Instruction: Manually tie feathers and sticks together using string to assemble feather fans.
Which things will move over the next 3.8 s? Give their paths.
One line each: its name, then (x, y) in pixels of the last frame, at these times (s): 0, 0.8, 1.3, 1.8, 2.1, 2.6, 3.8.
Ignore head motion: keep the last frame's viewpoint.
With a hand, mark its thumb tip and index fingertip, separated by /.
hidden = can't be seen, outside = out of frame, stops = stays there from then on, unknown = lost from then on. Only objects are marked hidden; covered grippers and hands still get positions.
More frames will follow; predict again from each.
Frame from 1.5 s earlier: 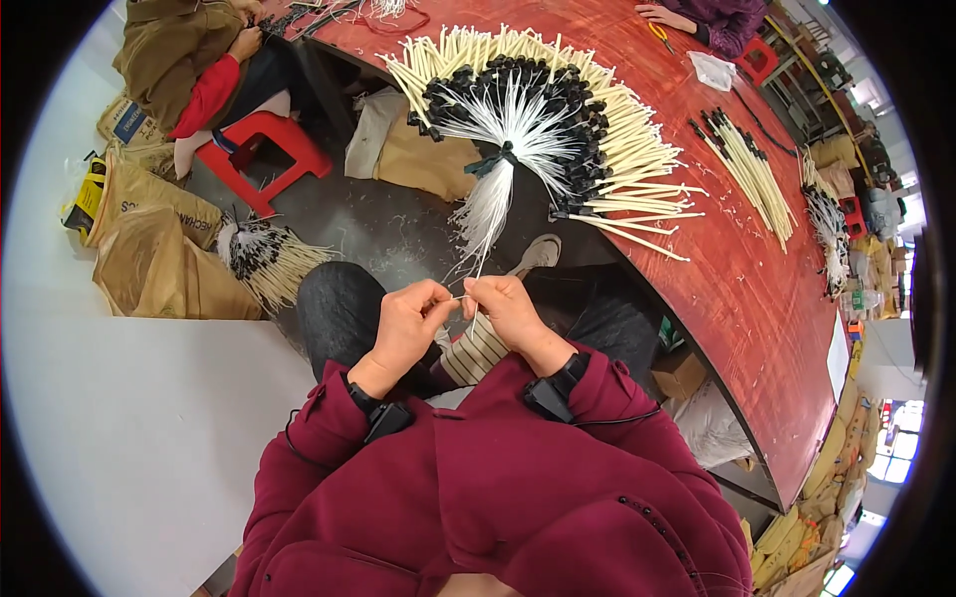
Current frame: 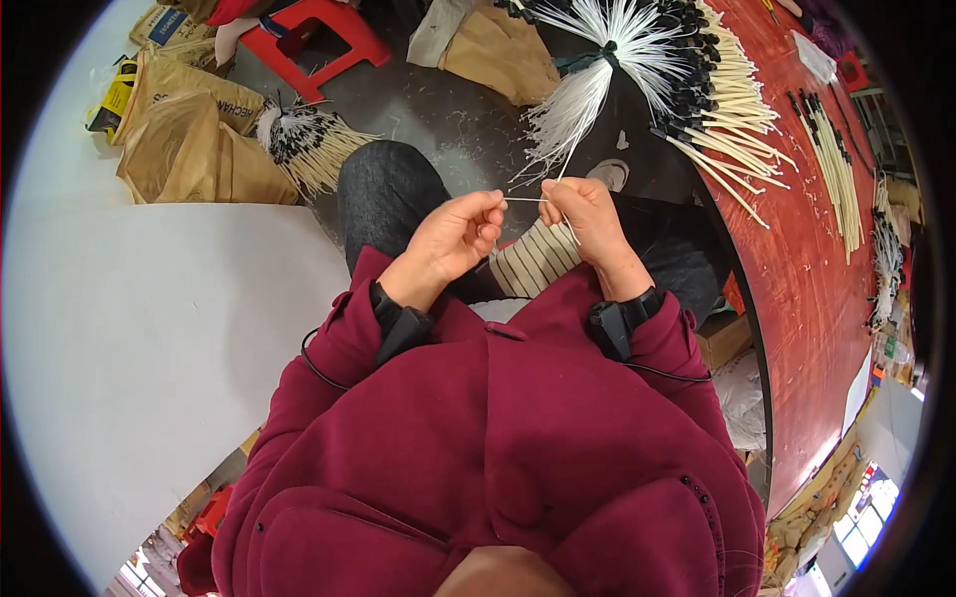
left hand: (493, 189)/(500, 203) (496, 213)/(499, 226) (489, 205)/(489, 217) (528, 212)/(531, 222) (520, 211)/(529, 222) (549, 172)/(557, 176) (532, 191)/(524, 194)
right hand: (547, 181)/(559, 218) (550, 184)/(565, 219) (541, 185)/(549, 219) (544, 176)/(523, 195) (549, 172)/(530, 191) (553, 173)/(544, 201) (549, 173)/(550, 210)

